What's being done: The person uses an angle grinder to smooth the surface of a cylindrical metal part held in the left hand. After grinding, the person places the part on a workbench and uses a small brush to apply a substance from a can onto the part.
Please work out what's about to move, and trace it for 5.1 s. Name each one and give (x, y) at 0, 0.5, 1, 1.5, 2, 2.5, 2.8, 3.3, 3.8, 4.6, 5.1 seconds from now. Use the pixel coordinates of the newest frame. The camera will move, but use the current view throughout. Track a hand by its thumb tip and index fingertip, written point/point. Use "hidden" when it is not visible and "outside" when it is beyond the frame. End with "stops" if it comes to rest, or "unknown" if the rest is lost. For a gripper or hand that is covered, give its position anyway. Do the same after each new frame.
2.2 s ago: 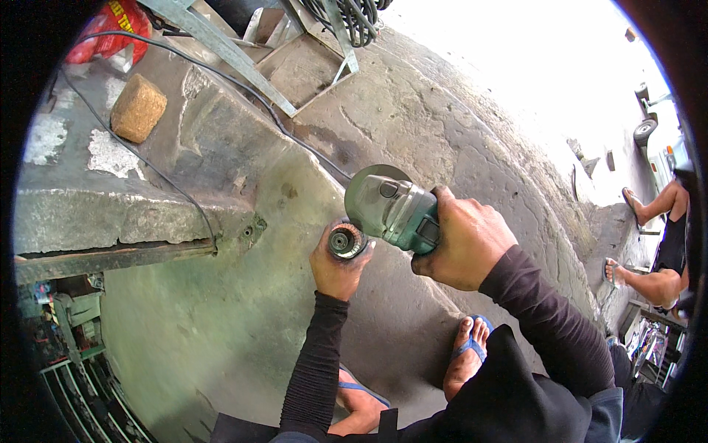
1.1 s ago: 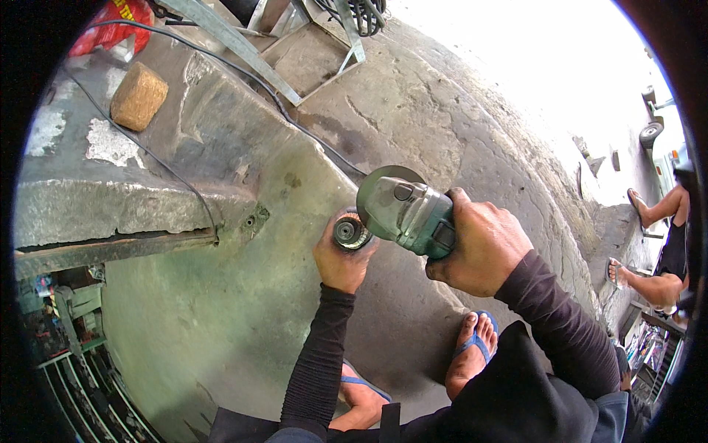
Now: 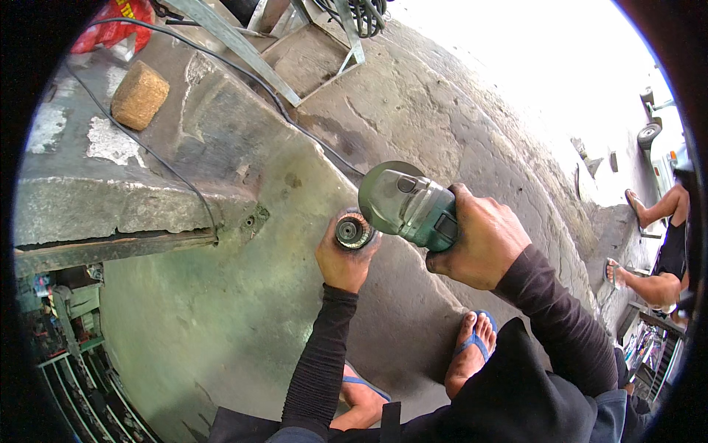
green corded angle grinder: (417, 209) (413, 209) (410, 207) (412, 208) (410, 205) (411, 203) (409, 204) (410, 202) (407, 203) (405, 201) (406, 196)
right hand: (440, 257)/(460, 215) (437, 257)/(453, 212) (434, 251)/(456, 211) (435, 252)/(457, 212) (435, 251)/(457, 211) (436, 248)/(457, 209) (434, 250)/(452, 207) (434, 246)/(455, 208) (433, 246)/(453, 208) (430, 247)/(449, 205) (430, 242)/(450, 200)

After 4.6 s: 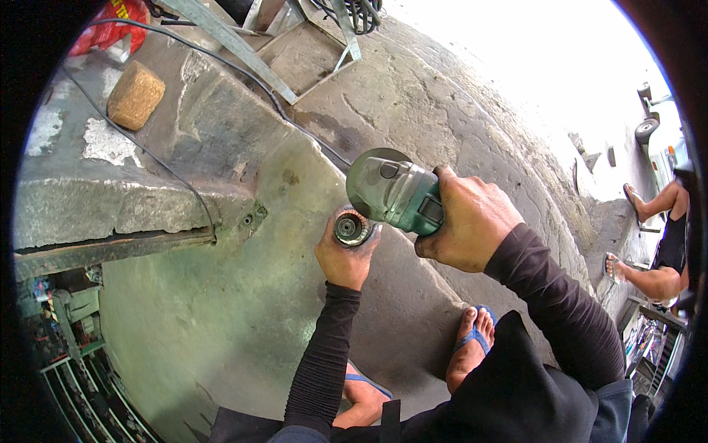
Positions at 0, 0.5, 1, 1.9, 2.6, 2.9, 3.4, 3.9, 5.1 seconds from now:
green corded angle grinder: (404, 196) (404, 191) (400, 197) (438, 203) (415, 208) stops
right hand: (430, 242)/(448, 199) (430, 237)/(449, 194) (428, 243)/(445, 200) (457, 254)/(467, 206) (444, 257)/(454, 208) stops

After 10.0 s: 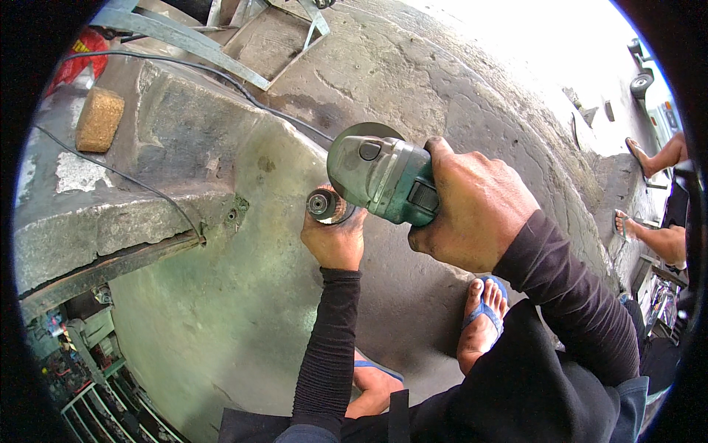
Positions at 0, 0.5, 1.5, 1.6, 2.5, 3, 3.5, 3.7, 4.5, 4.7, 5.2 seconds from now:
right hand: (430, 229)/(445, 177) (420, 218)/(439, 170) (434, 223)/(449, 172) (435, 223)/(450, 172) (438, 230)/(455, 185) (437, 232)/(453, 183) (431, 228)/(445, 178) stops

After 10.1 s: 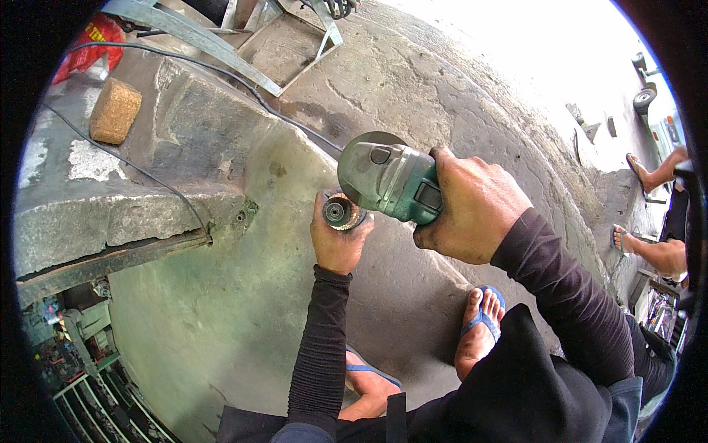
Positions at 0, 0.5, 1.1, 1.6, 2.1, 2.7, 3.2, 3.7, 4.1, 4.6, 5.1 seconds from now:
green corded angle grinder: (399, 182) (523, 195) (543, 211) (527, 219) (527, 211) (528, 169) (526, 163) (519, 139) (398, 120) (357, 221) (296, 204)
cylindrical metal motor armature: (342, 210) (339, 238) (335, 247) (336, 240) (331, 244) (332, 276) stops
left hand: (372, 221)/(348, 199) (364, 233)/(342, 206) (370, 243)/(339, 209) (381, 247)/(346, 217) (345, 264)/(321, 247) (256, 191)/(225, 172) (101, 75)/(86, 63) (352, 121)/(344, 99) (464, 183)/(446, 146) (431, 227)/(411, 199) (369, 270)/(341, 251)
right hand: (432, 230)/(448, 182) (515, 228)/(507, 185) (582, 181)/(522, 189) (564, 218)/(504, 196) (543, 220)/(502, 200) (540, 177)/(503, 164) (534, 183)/(505, 167) (519, 150)/(511, 131) (415, 189)/(412, 103) (394, 244)/(356, 203) (328, 202)/(298, 177)

